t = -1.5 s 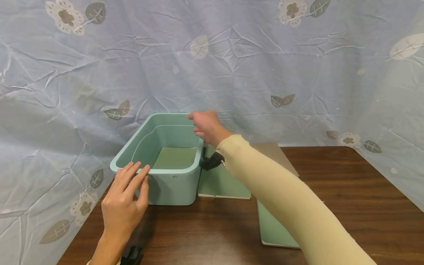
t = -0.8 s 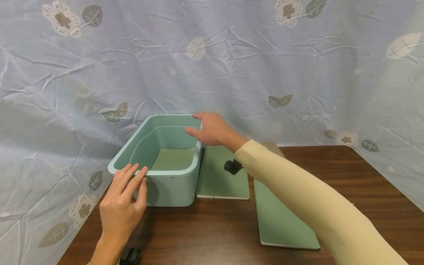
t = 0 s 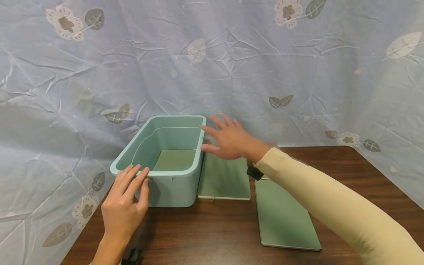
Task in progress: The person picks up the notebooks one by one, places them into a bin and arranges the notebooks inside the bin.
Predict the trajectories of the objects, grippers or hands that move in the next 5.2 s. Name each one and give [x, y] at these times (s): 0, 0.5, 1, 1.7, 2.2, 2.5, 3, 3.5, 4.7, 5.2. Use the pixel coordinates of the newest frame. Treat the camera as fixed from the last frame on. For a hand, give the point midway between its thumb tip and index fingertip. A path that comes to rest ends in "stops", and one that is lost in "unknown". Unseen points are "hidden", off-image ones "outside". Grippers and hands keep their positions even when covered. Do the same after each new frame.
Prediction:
right hand: [196, 137] [210, 137] [236, 137] [271, 135] [274, 137] [270, 145] [263, 161] [262, 166] [264, 165] [273, 164]

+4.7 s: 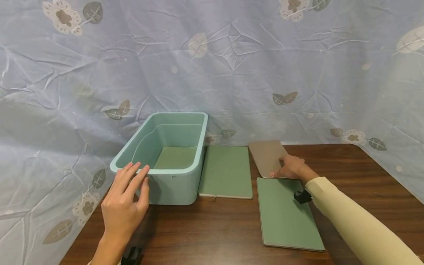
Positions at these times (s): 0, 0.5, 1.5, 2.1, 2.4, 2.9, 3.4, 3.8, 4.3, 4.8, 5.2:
brown notebook: [270, 158] [273, 159] [273, 159] [274, 155] [275, 148] [275, 131] [274, 115] [271, 111] [260, 111] [242, 111] [222, 116]
right hand: [266, 164] [276, 162] [278, 159] [281, 155] [282, 149] [286, 133] [284, 117] [280, 112] [267, 113] [252, 113] [231, 118]

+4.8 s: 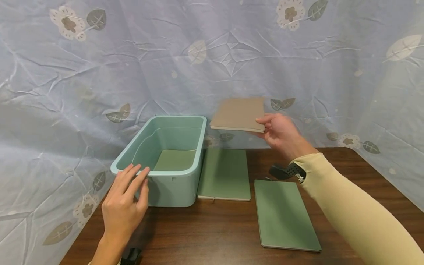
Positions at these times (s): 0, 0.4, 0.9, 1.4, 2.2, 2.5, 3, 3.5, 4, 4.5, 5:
brown notebook: [239, 115] [221, 119] [194, 125] [173, 130] [165, 132] [165, 136] [166, 147] [171, 154] [176, 160] stops
right hand: [250, 117] [230, 121] [204, 126] [185, 130] [174, 130] [174, 134] [178, 139] unknown

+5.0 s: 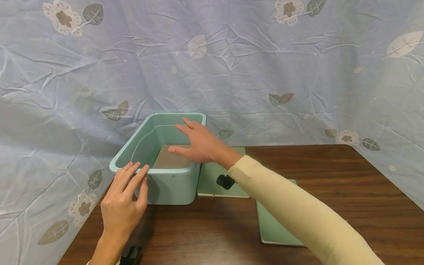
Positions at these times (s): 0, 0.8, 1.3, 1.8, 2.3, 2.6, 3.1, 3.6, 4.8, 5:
green notebook: [277, 225] [277, 225] [277, 225] [277, 225] [277, 225] [277, 225] [277, 225] [277, 225] [291, 208] [291, 208]

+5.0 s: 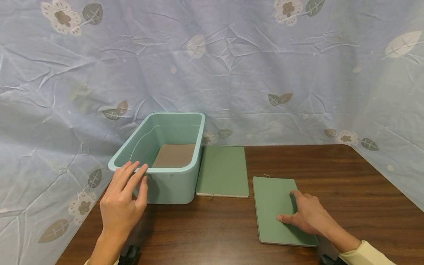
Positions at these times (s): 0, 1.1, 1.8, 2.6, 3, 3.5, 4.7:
green notebook: [284, 211] [284, 209] [285, 192] [289, 151] [289, 131] [290, 112] [261, 118]
right hand: [275, 201] [288, 195] [295, 179] [300, 142] [301, 124] [308, 106] [272, 112]

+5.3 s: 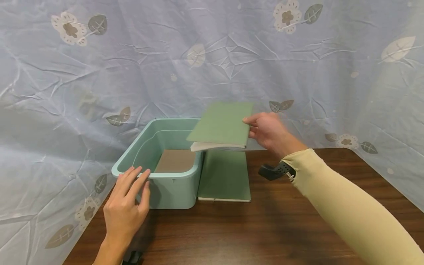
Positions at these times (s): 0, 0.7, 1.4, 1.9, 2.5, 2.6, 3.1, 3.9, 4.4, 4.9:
green notebook: [223, 124] [200, 128] [181, 130] [172, 131] [167, 135] [167, 136] [170, 147] [174, 152] [175, 161] [175, 161]
right hand: [235, 119] [214, 122] [194, 124] [186, 125] [182, 128] [182, 129] [182, 136] [183, 138] [177, 131] [170, 128]

